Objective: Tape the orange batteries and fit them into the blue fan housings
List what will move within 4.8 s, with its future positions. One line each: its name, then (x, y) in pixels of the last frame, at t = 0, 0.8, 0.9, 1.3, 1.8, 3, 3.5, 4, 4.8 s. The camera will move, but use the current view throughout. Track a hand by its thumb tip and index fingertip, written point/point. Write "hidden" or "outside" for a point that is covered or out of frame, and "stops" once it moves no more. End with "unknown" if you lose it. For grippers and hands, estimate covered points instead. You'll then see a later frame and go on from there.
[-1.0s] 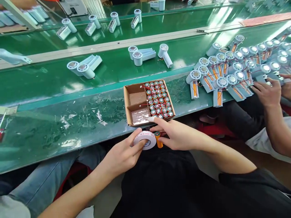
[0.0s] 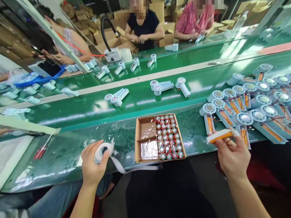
white tape roll: (138, 164) (102, 151) stops
orange battery: (220, 136) (194, 133) (192, 133) (194, 133) (197, 135) (171, 89) (172, 99) (179, 98) (197, 95)
pair of blue fan housings: (161, 87) (145, 93) (127, 104) (103, 122) (100, 123) stops
blue fan housing: (119, 97) (119, 97) (119, 97) (119, 97) (135, 100) (163, 99) (166, 100) (165, 95) (190, 94)
blue fan housing: (113, 96) (113, 96) (113, 96) (113, 96) (131, 97) (129, 112) stops
cardboard box of batteries: (160, 138) (160, 138) (160, 138) (160, 138) (160, 138) (160, 138) (160, 138) (160, 138) (169, 144)
cardboard divider: (148, 139) (148, 139) (148, 139) (148, 139) (148, 139) (148, 139) (148, 139) (148, 139) (214, 142)
right hand: (217, 136)/(228, 126) (192, 136)/(197, 127) (191, 137)/(195, 128) (191, 137)/(197, 127) (194, 138)/(201, 130) (169, 94)/(168, 87) (173, 102)/(170, 99) (165, 98)/(168, 99) (217, 144)/(208, 132)

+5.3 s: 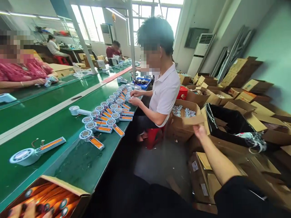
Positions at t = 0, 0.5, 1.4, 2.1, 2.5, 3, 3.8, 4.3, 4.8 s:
orange battery: hidden hidden outside outside outside outside (107, 147) (51, 173) outside
right hand: (189, 119)/(187, 121) (132, 177)/(134, 177) outside outside outside outside (106, 150)/(106, 142) unknown

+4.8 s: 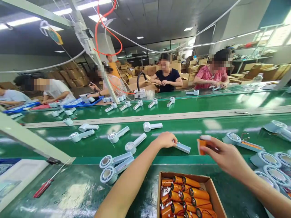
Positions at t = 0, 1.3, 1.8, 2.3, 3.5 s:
white tape roll: hidden hidden hidden (151, 213) outside
orange battery: (203, 147) hidden (288, 152) stops
blue fan housing: (178, 145) (186, 146) (278, 149) stops
left hand: (176, 145)/(177, 144) (180, 153)/(183, 146) unknown

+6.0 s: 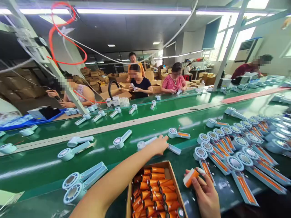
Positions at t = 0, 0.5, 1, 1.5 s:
orange battery: (191, 177) (178, 141) (178, 146) (177, 145)
blue fan housing: (169, 146) (172, 147) (175, 149) (175, 147)
right hand: (194, 178)/(194, 171) (178, 142)/(176, 140) (177, 147)/(177, 144) (178, 148)/(178, 145)

